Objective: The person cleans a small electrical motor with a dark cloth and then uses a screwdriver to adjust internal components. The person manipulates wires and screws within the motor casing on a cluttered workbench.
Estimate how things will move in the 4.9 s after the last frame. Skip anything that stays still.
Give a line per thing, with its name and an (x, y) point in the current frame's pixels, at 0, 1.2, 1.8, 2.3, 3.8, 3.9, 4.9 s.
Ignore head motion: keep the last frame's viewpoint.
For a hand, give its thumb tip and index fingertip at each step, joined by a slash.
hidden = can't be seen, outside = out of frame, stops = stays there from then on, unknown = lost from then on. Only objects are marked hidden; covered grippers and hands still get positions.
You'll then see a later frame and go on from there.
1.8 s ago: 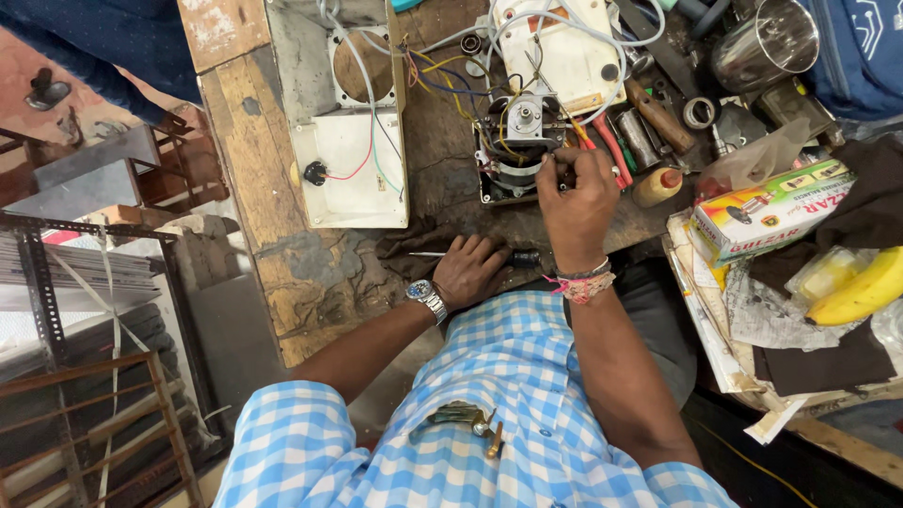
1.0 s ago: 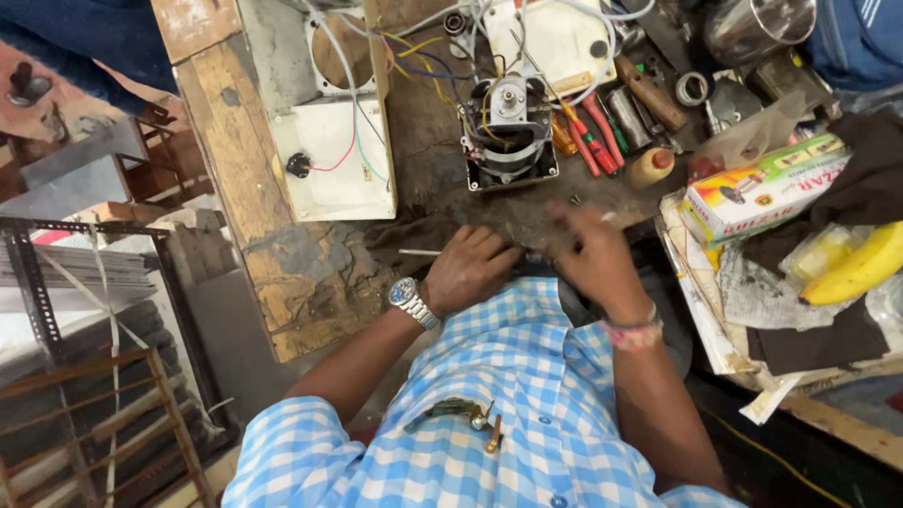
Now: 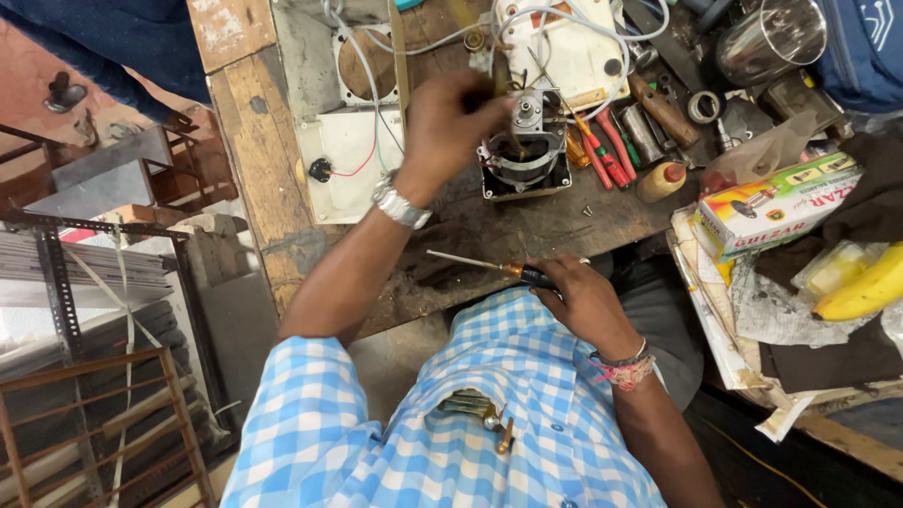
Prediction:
black-handled screwdriver: (511, 270) (512, 269) (520, 260) (665, 240) (607, 69) (603, 70) (602, 78)
small electric motor with wires: (523, 144) (525, 141) (532, 146) (522, 139) (537, 149) stops
left hand: (512, 102)/(500, 100) (487, 143)/(479, 155) (505, 130)/(496, 129) (480, 194)/(478, 90) (569, 137)/(577, 114) (566, 139)/(574, 117) (565, 140)/(554, 131)
right hand: (533, 293)/(528, 259) (531, 295)/(529, 260) (536, 286)/(540, 252) (672, 212)/(683, 191) (580, 82)/(645, 1) (575, 81)/(639, 0) (576, 84)/(618, 11)

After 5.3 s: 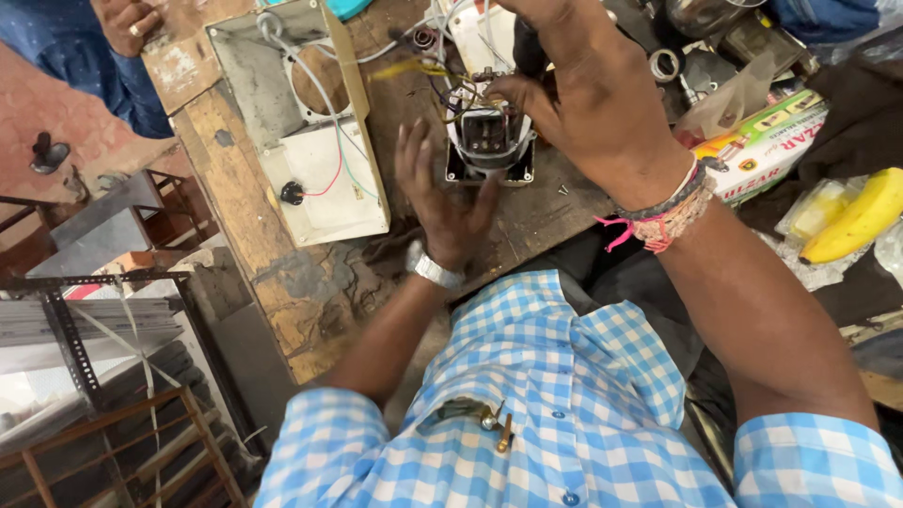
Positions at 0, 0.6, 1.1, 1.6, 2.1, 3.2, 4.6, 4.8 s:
black-handled screwdriver: (529, 59) (529, 62) (528, 58) (521, 92) (528, 98) (517, 67) (538, 79) (550, 73)
left hand: (504, 167)/(432, 132) (529, 149)/(425, 116) (532, 144)/(423, 109) (534, 147)/(417, 102) (532, 150)/(421, 104) (533, 149)/(417, 97) (525, 149)/(412, 108) (527, 152)/(413, 110)
right hand: (504, 85)/(520, 1) (502, 81)/(507, 6) (506, 75)/outside (508, 27)/(490, 26) (511, 18)/(513, 39) (470, 49)/(479, 45) (522, 98)/(538, 5) (532, 90)/(560, 4)

